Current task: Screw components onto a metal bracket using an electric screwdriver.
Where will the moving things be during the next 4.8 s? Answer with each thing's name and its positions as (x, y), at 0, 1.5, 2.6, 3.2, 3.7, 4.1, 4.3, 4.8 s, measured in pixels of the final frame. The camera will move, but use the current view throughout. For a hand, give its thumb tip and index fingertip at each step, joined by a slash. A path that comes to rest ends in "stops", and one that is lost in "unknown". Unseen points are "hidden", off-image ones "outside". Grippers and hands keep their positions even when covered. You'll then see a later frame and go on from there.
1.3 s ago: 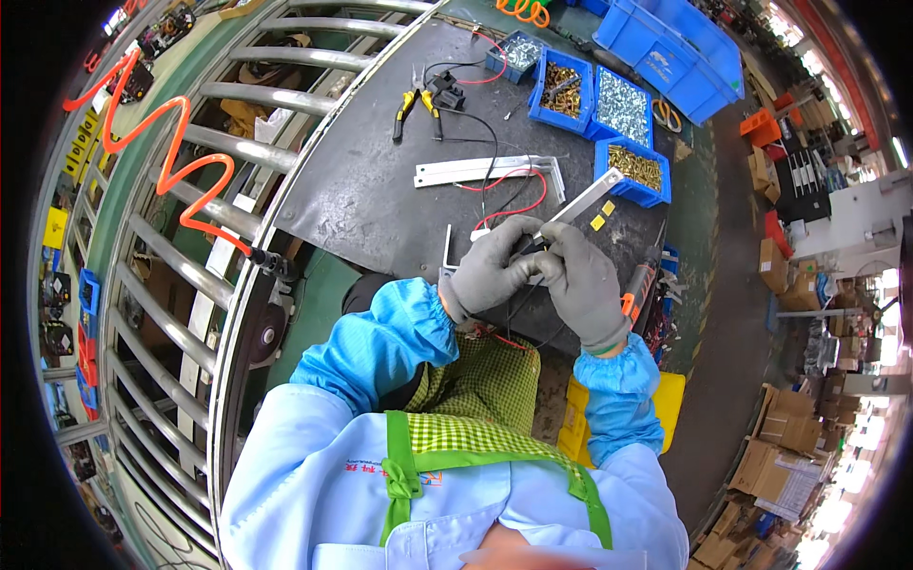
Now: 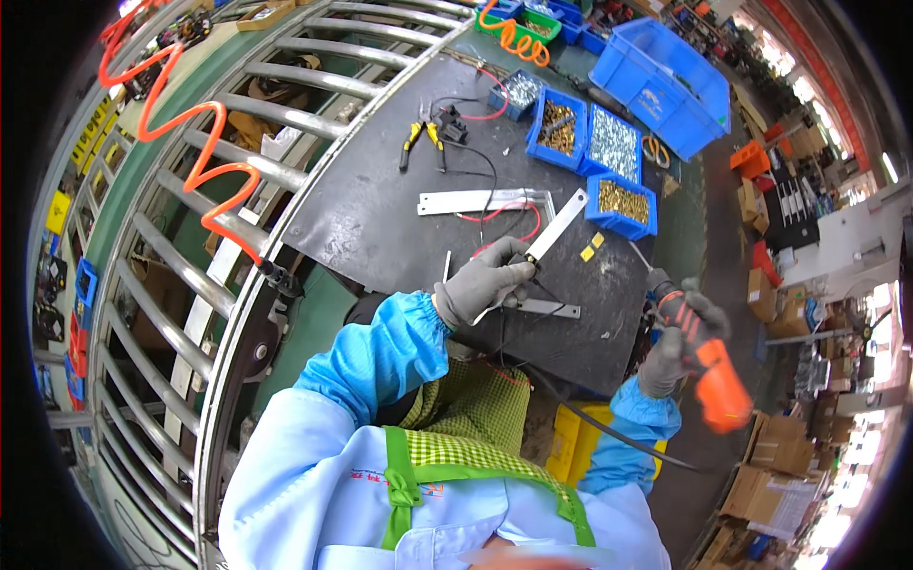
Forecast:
orange electric screwdriver: (699, 349) (641, 384) hidden hidden hidden hidden hidden hidden
bent metal bracket with black switch: (531, 259) (535, 287) (519, 318) (511, 308) (504, 299) stops
bent metal bracket: (485, 207) (485, 207) (485, 207) (477, 211) (549, 245) (675, 289) (745, 328) (694, 338)
black switch with cable: (452, 124) (452, 124) (452, 124) (452, 124) (459, 115) (533, 109) (532, 125) (527, 164)
left hand: (532, 268)/(535, 262) (543, 300)/(540, 289) (518, 327)/(534, 301) (523, 325)/(545, 288) (469, 119)/(476, 109) (547, 107)/(544, 100) (556, 198)/(556, 182) (507, 233)/(511, 214)
right hand: (673, 320)/(705, 301) (593, 370)/(649, 322) (611, 306)/(596, 291) (532, 206)/(526, 194) (595, 262)/(602, 238) (720, 316)/(733, 290) (765, 364)/(777, 349) (677, 379)/(665, 362)

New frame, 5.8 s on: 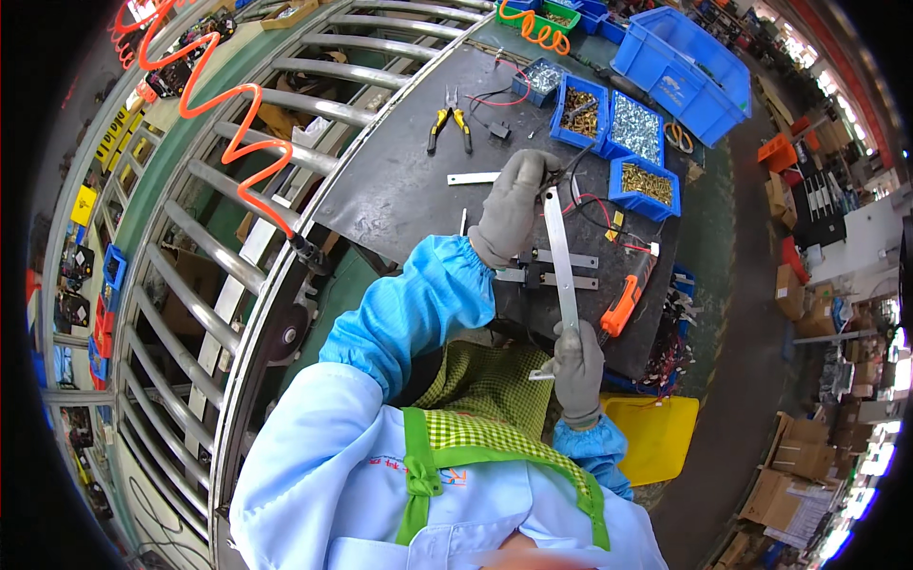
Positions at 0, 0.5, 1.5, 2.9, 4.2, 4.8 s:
bent metal bracket: (565, 282) (560, 290) (353, 177) (558, 267) (536, 254) (538, 248)
black switch with cable: (549, 177) (546, 195) (360, 217) (546, 276) (537, 261) (536, 258)
small yellow plate: (611, 234) (611, 234) (611, 234) (552, 277) hidden hidden
left hand: (533, 157)/(554, 166) (543, 177)/(539, 141) (316, 180)/(380, 160) (544, 294)/(555, 273) (542, 265)/(549, 259) (543, 264)/(549, 255)
right hand: (572, 331)/(557, 332) (574, 333)/(555, 350) (645, 230)/(646, 220) (568, 288)/(557, 266) (656, 209)/(667, 184) (636, 179)/(637, 178)

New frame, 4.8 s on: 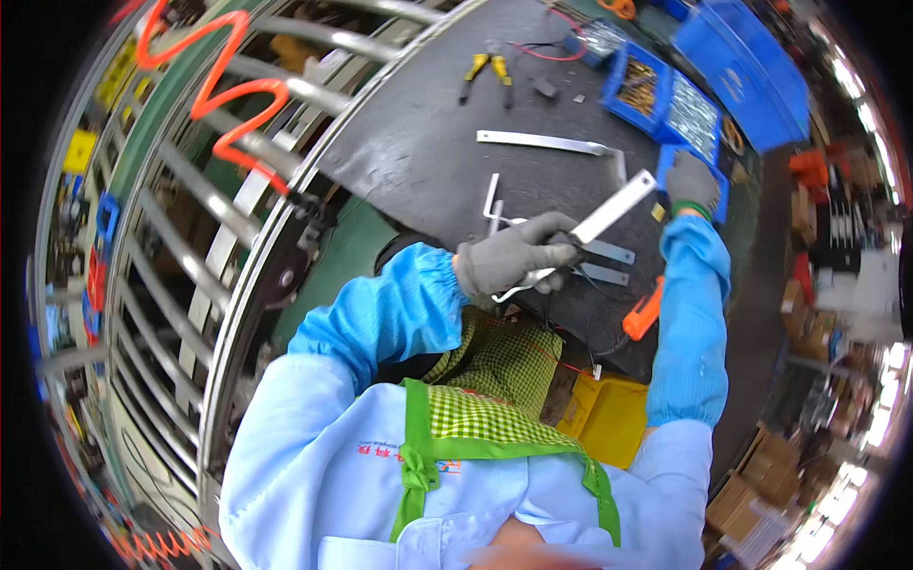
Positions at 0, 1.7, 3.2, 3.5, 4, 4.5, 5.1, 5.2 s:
orange electric screwdriver: hidden hidden (713, 467) (717, 459) (719, 458) (705, 467) (717, 490) (728, 439)
bent metal bracket: (575, 239) (624, 283) (616, 272) (613, 270) (609, 268) (605, 277) (586, 245) (573, 236)
black switch with cable: (569, 247) (596, 278) (595, 267) (593, 266) (593, 263) (591, 273) (583, 240) (580, 237)
left hand: (575, 255)/(581, 242) (606, 310)/(616, 274) (612, 295)/(617, 276) (609, 288)/(614, 270) (607, 287)/(611, 267) (603, 292)/(607, 268) (594, 254)/(602, 232) (576, 241)/(582, 223)
right hand: (676, 165)/(677, 164) (602, 308)/(622, 277) (690, 515)/(792, 459) (704, 508)/(797, 441) (698, 511)/(798, 438) (660, 508)/(739, 424) (681, 511)/(716, 473) (679, 405)/(724, 371)

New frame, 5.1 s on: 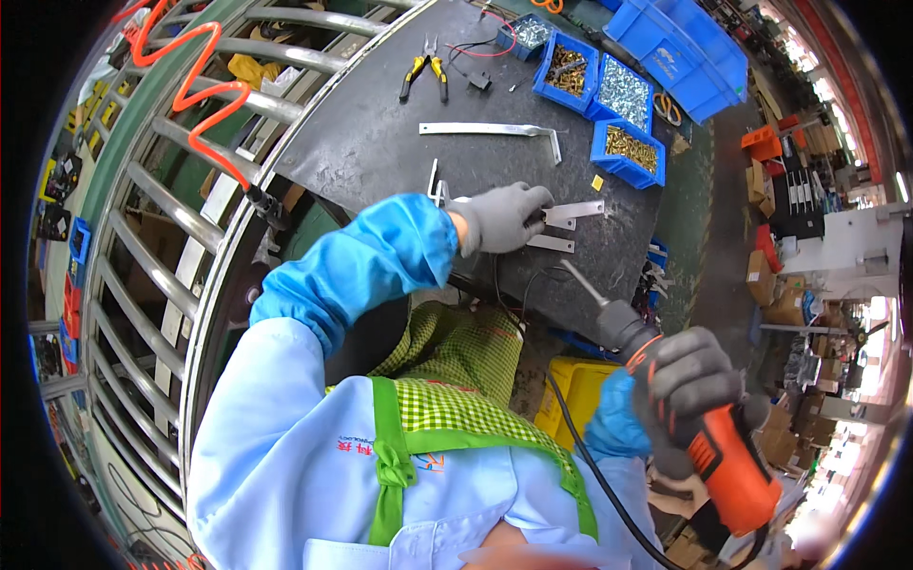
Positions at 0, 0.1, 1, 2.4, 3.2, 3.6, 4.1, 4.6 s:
orange electric screwdriver: (692, 413) (695, 368) hidden hidden hidden hidden hidden hidden
bent metal bracket: (531, 217) (518, 210) (504, 199) stops
bent metal bracket: (491, 128) (491, 128) (497, 133) (534, 202) (471, 188) (482, 218) (540, 226) (532, 222)
black switch with cable: (531, 218) (528, 216) (500, 198) stops
black switch with cable: (479, 81) (479, 81) (507, 18) (472, 75) (456, 89) (447, 96) (533, 109) (519, 113)
left hand: (540, 226)/(547, 206) (521, 215)/(527, 200) (515, 25)/(512, 4) (490, 84)/(492, 60) (296, 94)/(338, 46) (403, 92)/(456, 65) (512, 102)/(545, 84) (499, 83)/(545, 106)
right hand: (658, 444)/(686, 395) (635, 342)/(674, 300) (537, 141)/(525, 121) (509, 247)/(510, 246) (445, 271)/(455, 237) (500, 288)/(501, 286) (549, 291)/(547, 296) (547, 273)/(543, 280)

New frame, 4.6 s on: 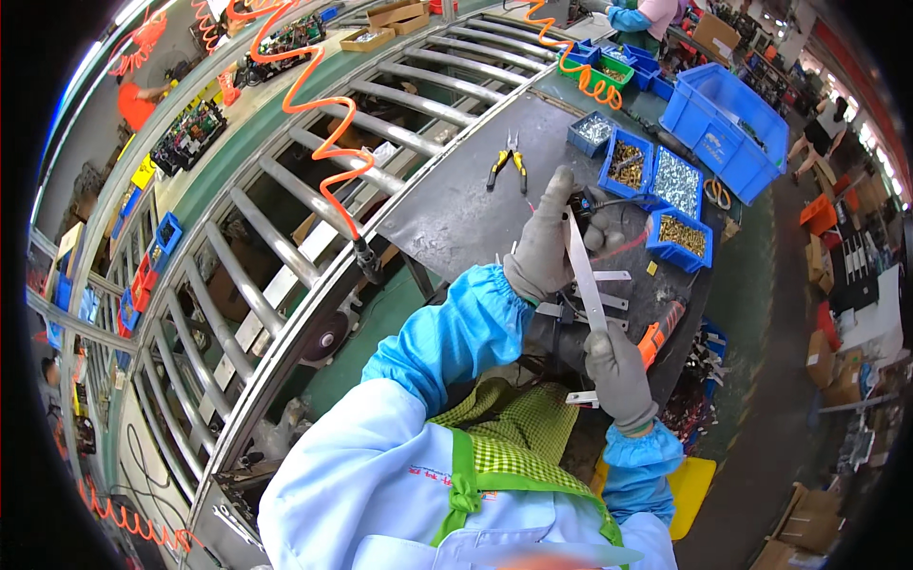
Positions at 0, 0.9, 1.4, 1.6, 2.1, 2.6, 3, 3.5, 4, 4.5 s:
bent metal bracket: (591, 299) (577, 284) (580, 290) (587, 293) (621, 258) (627, 244) (640, 247) (560, 255) (585, 282) (581, 282)
black switch with cable: (578, 204) (560, 194) (562, 200) (565, 203) (627, 269) (625, 254) (635, 265) (557, 265) (583, 287) (580, 288)
left hand: (561, 179)/(596, 198) (534, 161)/(557, 178) (555, 167)/(578, 182) (563, 174)/(585, 187) (631, 275)/(634, 256) (629, 266)/(636, 238) (617, 259)/(659, 247) (543, 252)/(577, 262) (585, 284)/(596, 278) (579, 287)/(589, 279)
right hand: (596, 338)/(594, 346) (579, 325)/(576, 334) (579, 329)/(581, 336) (588, 338)/(588, 345) (616, 292)/(604, 298) (607, 286)/(604, 273) (799, 328)/(753, 221) (709, 445)/(704, 443) (670, 293)/(672, 280) (657, 261)/(659, 249)

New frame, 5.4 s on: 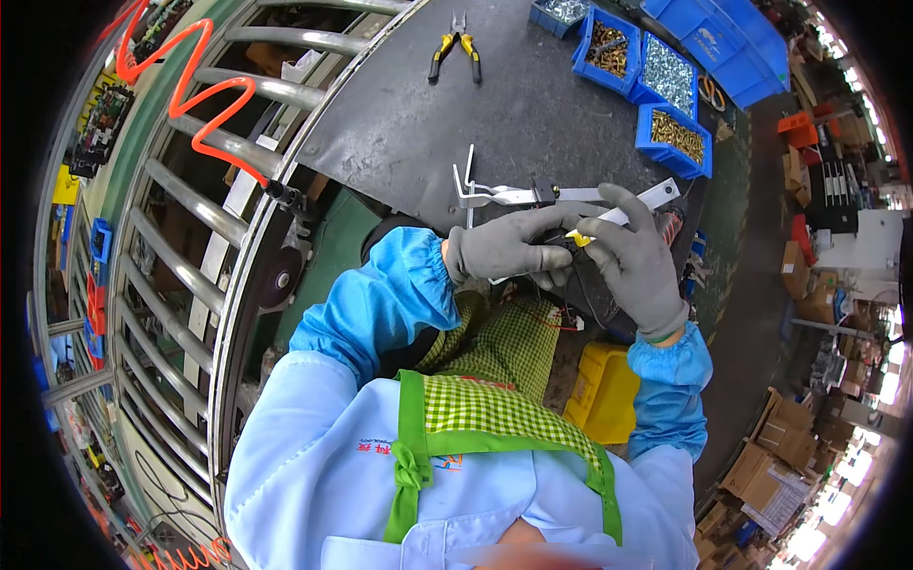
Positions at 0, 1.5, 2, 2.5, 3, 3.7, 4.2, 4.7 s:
orange electric screwdriver: hidden hidden hidden hidden hidden (758, 305) (753, 407) (734, 417)
bent metal bracket: (588, 231) (560, 184) (559, 172) (591, 186) (587, 199) (562, 193) (586, 203) (591, 207)
black switch with cable: (568, 239) (563, 193) (560, 180) (583, 197) (583, 208) (560, 202) (580, 210) (582, 215)
left hand: (572, 257)/(585, 233) (552, 186)/(571, 178) (553, 179)/(564, 171) (581, 211)/(582, 183) (585, 223)/(589, 188) (562, 201)/(571, 194) (586, 215)/(589, 200) (592, 227)/(593, 205)
right hand: (598, 241)/(593, 218) (663, 122)/(667, 118) (707, 132)/(710, 136) (592, 217)/(605, 181) (612, 236)/(651, 201) (744, 271)/(755, 251) (737, 474)/(826, 391) (686, 475)/(830, 396)

